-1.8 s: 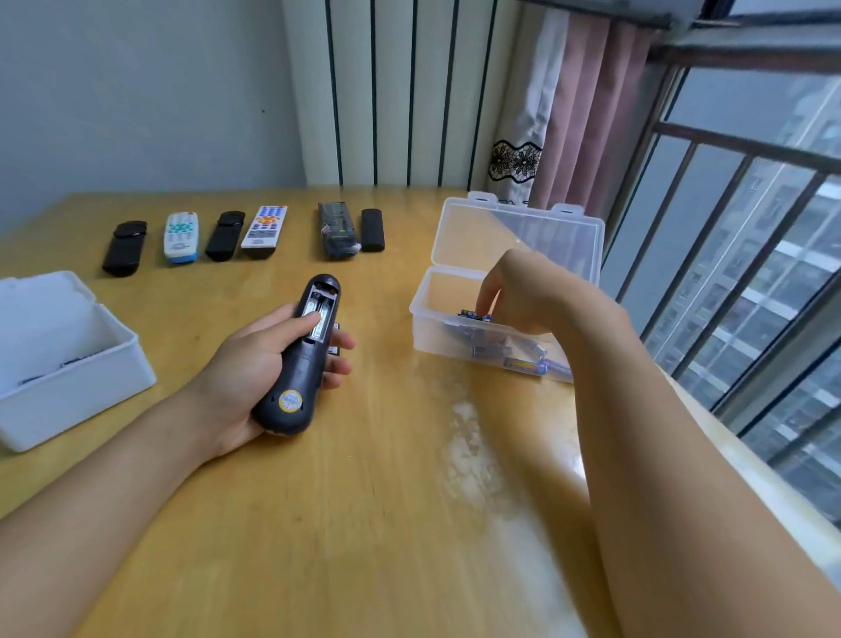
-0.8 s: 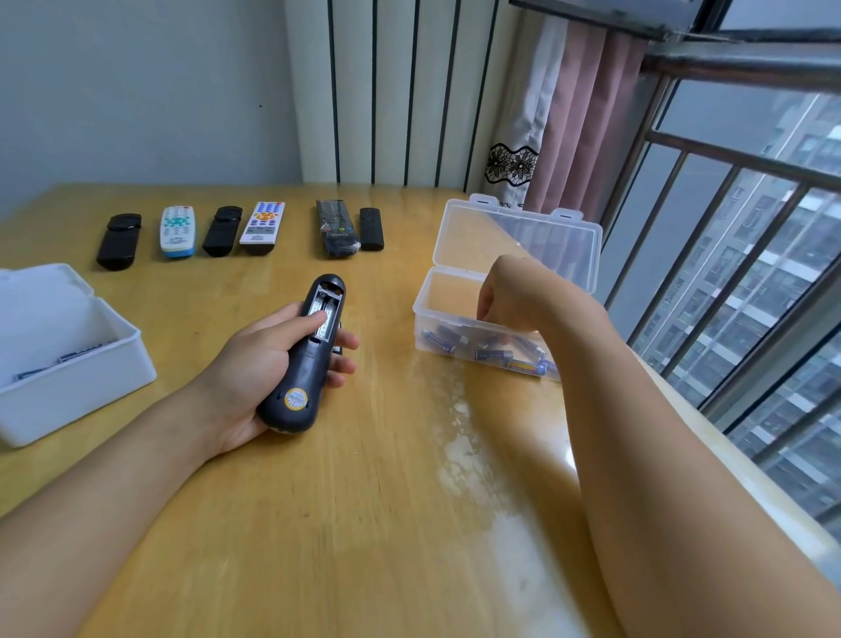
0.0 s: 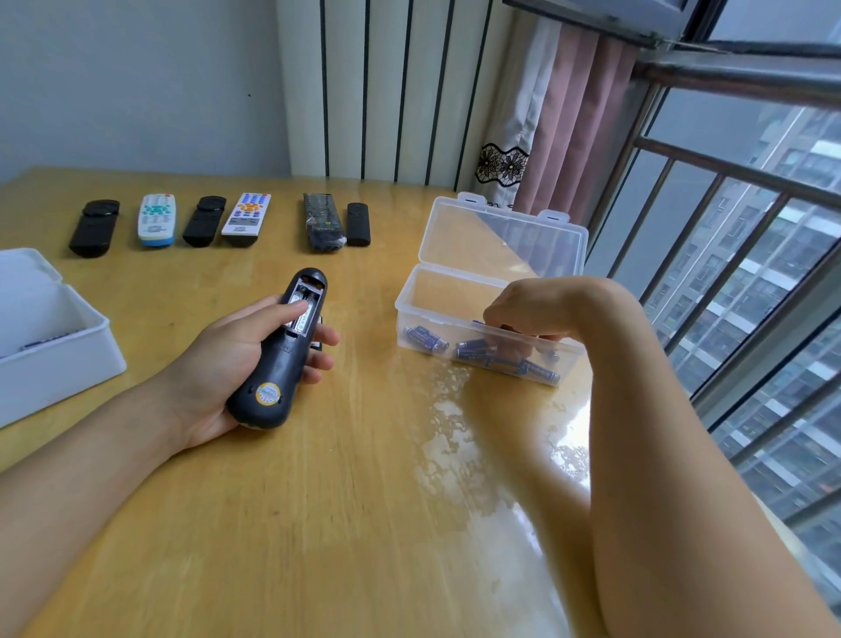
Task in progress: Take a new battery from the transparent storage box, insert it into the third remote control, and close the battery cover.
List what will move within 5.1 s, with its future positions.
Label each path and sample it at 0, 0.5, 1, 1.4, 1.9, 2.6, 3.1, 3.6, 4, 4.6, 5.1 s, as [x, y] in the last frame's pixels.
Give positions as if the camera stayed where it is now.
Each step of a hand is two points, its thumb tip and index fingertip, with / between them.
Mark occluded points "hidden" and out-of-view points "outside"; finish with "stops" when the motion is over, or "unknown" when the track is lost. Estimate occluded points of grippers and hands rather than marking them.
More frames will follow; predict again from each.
rounded black remote with silver face: [282, 349] [283, 348] [281, 349] [288, 348] [289, 348] [286, 348] [290, 349] [275, 338] [279, 339] [266, 334] [276, 336]
blue and yellow battery: hidden hidden hidden [377, 260] [312, 285] [295, 293] [303, 297] [272, 279] [264, 280] [251, 281] [276, 281]
blue and yellow battery: hidden hidden hidden [388, 276] [329, 301] [320, 303] [325, 321] [311, 296] [281, 301] [281, 291] [281, 284]
left hand: [306, 304]/[328, 314] [308, 305]/[327, 315] [309, 304]/[328, 313] [305, 296]/[328, 320] [324, 328]/[325, 301] [296, 301]/[320, 305] [303, 299]/[326, 312] [277, 289]/[306, 292] [287, 286]/[307, 296] [269, 284]/[290, 285] [277, 293]/[301, 299]
right hand: [491, 323]/[495, 356] [484, 322]/[485, 348] [491, 327]/[478, 320] [398, 265]/[386, 247] [326, 278]/[330, 270] [313, 274]/[311, 252] [303, 288]/[306, 280] [311, 269]/[335, 257] [298, 282]/[298, 277] [278, 325]/[267, 313] [278, 315]/[295, 288]

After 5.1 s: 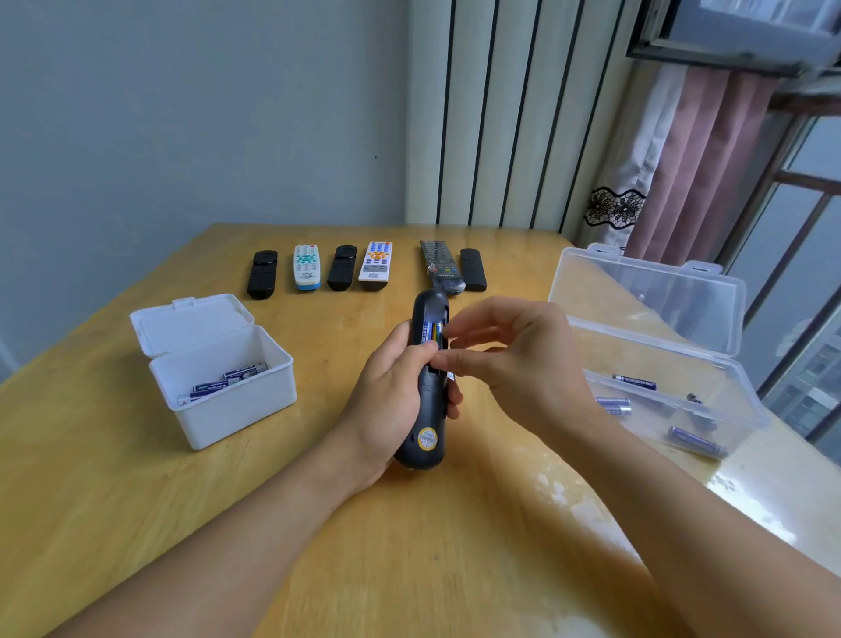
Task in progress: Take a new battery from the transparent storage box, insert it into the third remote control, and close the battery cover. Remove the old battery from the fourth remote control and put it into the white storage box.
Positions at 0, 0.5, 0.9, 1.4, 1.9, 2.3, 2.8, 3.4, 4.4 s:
rounded black remote with silver face: [426, 380] [395, 361] [393, 372] [416, 390] [412, 382] [413, 383] [420, 393] [406, 239] hidden
small black battery cover with label: hidden [445, 379] [446, 373] [426, 349] [422, 345] [423, 337] [442, 350] hidden hidden
blue and yellow battery: [428, 330] [383, 317] [386, 330] hidden hidden hidden hidden hidden hidden
blue and yellow battery: [438, 334] [395, 318] [398, 330] hidden hidden hidden hidden hidden hidden
left hand: [430, 341]/[448, 347] [402, 329]/[416, 321] [401, 340]/[415, 330] [408, 327]/[453, 348] [411, 331]/[444, 331] [418, 328]/[447, 336] [441, 343]/[467, 347] [358, 306]/[381, 313] [348, 304]/[372, 309]
right hand: [433, 362]/[451, 339] [460, 323]/[449, 321] [427, 398]/[438, 331] [404, 388]/[421, 301] [409, 378]/[417, 320] [413, 365]/[422, 325] [438, 332]/[438, 313] [412, 256]/[416, 249] [355, 276]/[367, 268]

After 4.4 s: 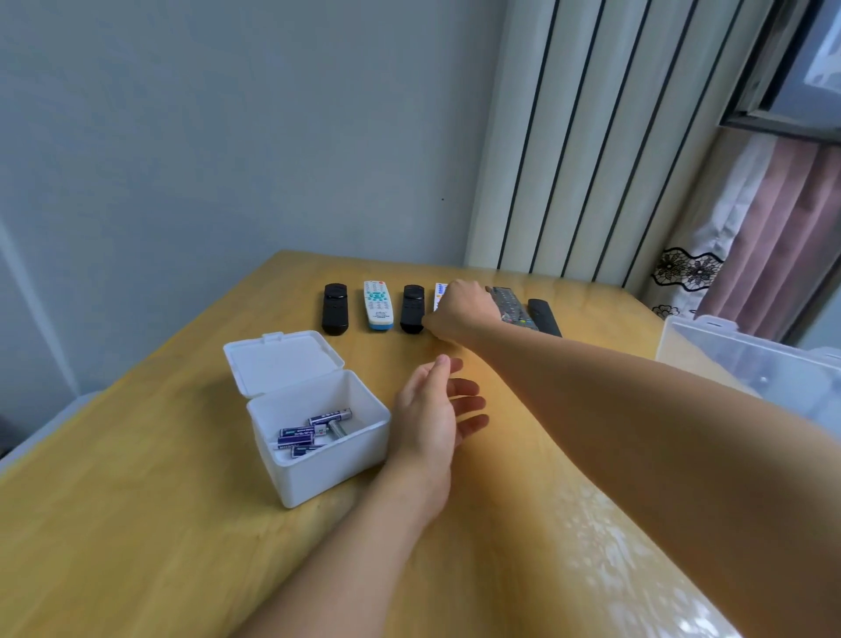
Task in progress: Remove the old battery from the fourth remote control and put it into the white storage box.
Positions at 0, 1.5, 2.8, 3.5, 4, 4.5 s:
long dark remote with white face and colorful buttons: [443, 304] [513, 471] [523, 486] [518, 491] [479, 466] [466, 452]
dark gray battery cover: hidden [551, 388] [557, 496] stops
purple and silver battery: hidden hidden [548, 397] [552, 408] [462, 405] hidden
left hand: [443, 356]/[467, 364] [545, 411]/[553, 418] [554, 419]/[564, 420] [558, 424]/[561, 429] [478, 398]/[492, 400] [451, 391]/[483, 411]
right hand: [431, 320]/[446, 313] [540, 390]/[541, 379] [564, 388]/[560, 383] [559, 379]/[569, 393] [477, 375]/[481, 379] [408, 334]/[410, 341]

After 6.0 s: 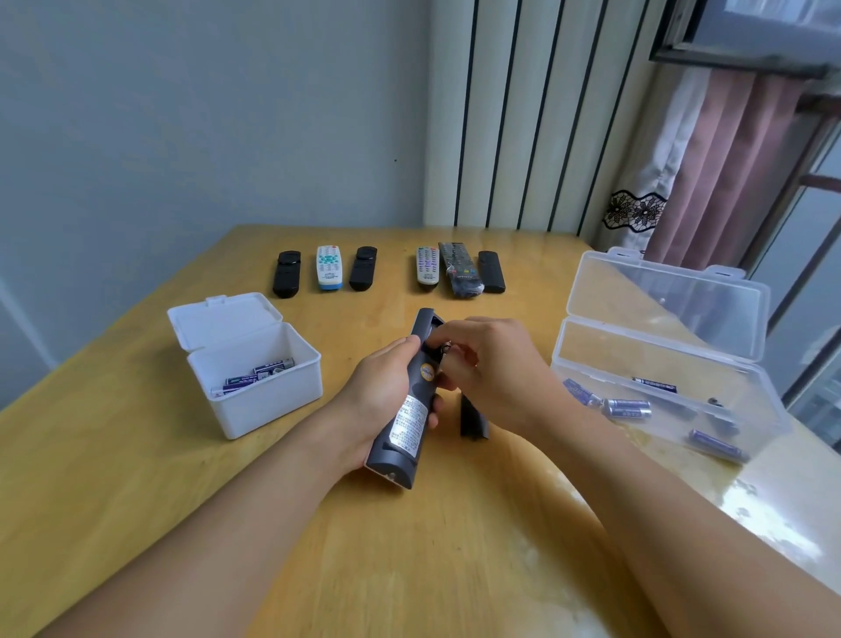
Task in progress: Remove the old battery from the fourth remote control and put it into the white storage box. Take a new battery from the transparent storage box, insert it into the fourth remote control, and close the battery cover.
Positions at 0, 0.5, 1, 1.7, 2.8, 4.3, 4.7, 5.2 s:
long dark remote with white face and colorful buttons: [413, 399] [397, 395] [404, 387] [442, 404] [439, 402] [426, 384] [436, 389] [456, 401]
purple and silver battery: hidden hidden hidden hidden [502, 347] [467, 350] [478, 337] [476, 329]
purple and silver battery: hidden hidden hidden hidden [506, 323] [500, 341] [509, 324] [518, 326]
left hand: [424, 340]/[442, 360] [391, 350]/[414, 355] [410, 331]/[433, 348] [473, 349]/[485, 376] [465, 334]/[484, 359] [468, 350]/[451, 335] [463, 339]/[464, 332] [478, 343]/[487, 340]
right hand: [453, 352]/[426, 348] [304, 313]/[297, 313] [482, 280]/[468, 288] [667, 374]/[653, 358] [502, 335]/[488, 341] [467, 324]/[461, 334] [490, 309]/[483, 325] [485, 301]/[486, 313]

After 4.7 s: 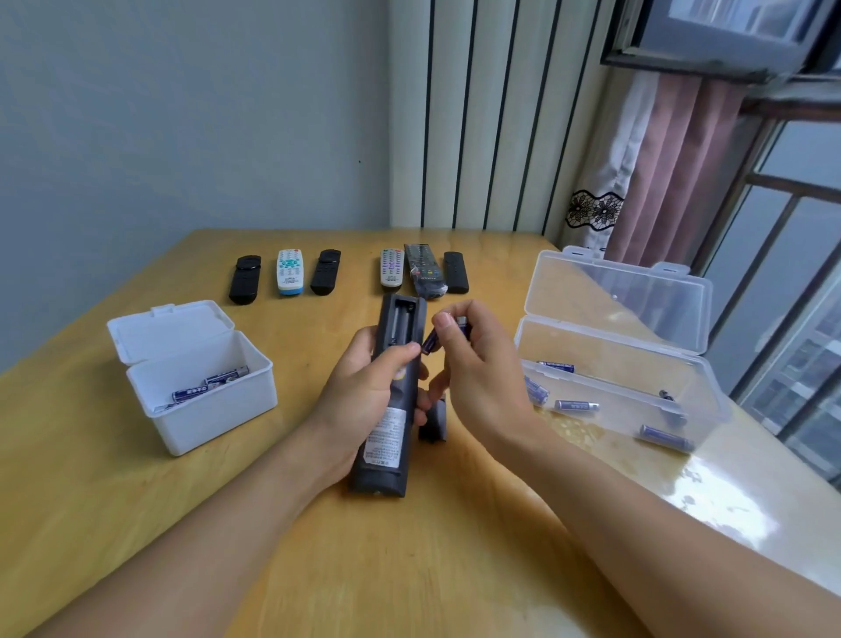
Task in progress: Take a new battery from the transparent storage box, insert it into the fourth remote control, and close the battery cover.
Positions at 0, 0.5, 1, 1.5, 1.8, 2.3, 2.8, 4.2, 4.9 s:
long dark remote with white face and colorful buttons: [392, 395] [411, 406] [400, 399] [400, 412] [393, 411] [400, 412] [406, 407] [381, 397] [394, 418]
dark gray battery cover: [434, 418] [434, 418] [434, 418] [434, 418] [434, 418] [434, 418] [434, 418] [434, 418] [447, 321]
purple and silver battery: [432, 341] [428, 332] [422, 314] [423, 329] [398, 330] [399, 330] [403, 327] [375, 322] [414, 338]
purple and silver battery: [463, 326] [469, 329] [489, 324] [476, 333] [468, 338] [458, 331] [430, 336] [386, 322] [424, 345]
left hand: [417, 343]/[419, 335] [431, 346]/[441, 343] [422, 336]/[437, 339] [424, 341]/[438, 351] [403, 339]/[418, 358] [406, 342]/[425, 359] [408, 347]/[418, 351] [390, 333]/[403, 342] [414, 349]/[427, 364]
right hand: [443, 312]/[437, 328] [437, 304]/[437, 317] [420, 310]/[433, 283] [468, 287]/[460, 311] [458, 304]/[432, 308] [448, 301]/[447, 301] [417, 342]/[412, 337] [420, 377]/[425, 350] [421, 343]/[446, 287]

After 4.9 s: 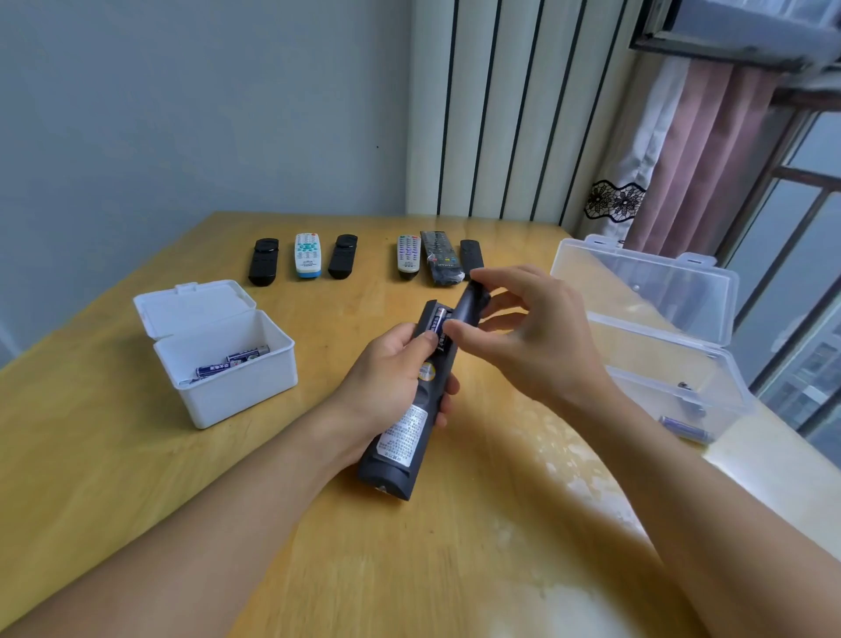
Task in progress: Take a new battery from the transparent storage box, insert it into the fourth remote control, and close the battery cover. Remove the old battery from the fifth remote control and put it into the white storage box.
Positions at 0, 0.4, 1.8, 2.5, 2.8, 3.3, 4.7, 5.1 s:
long dark remote with white face and colorful buttons: [414, 399] [421, 402] [359, 202] [363, 248] [362, 247] [359, 247] hidden [341, 247]
dark gray battery cover: [469, 304] [448, 328] hidden hidden hidden hidden hidden hidden
slim black remote: [342, 255] [342, 255] [342, 255] [342, 255] [342, 255] [342, 255] [343, 261] [334, 199]
left hand: [436, 331]/[448, 347] [430, 320]/[468, 361] [323, 268]/[348, 273] [359, 301]/[371, 299] [351, 297]/[369, 296] [353, 292]/[371, 296] [352, 289]/[370, 292] [348, 289]/[371, 301]
right hand: [444, 325]/[469, 270] [433, 350]/[448, 294] [389, 207]/[396, 198] [376, 261]/[383, 255] [336, 253]/[350, 253] [361, 252]/[371, 247] [333, 261]/[337, 248] [352, 201]/[357, 200]

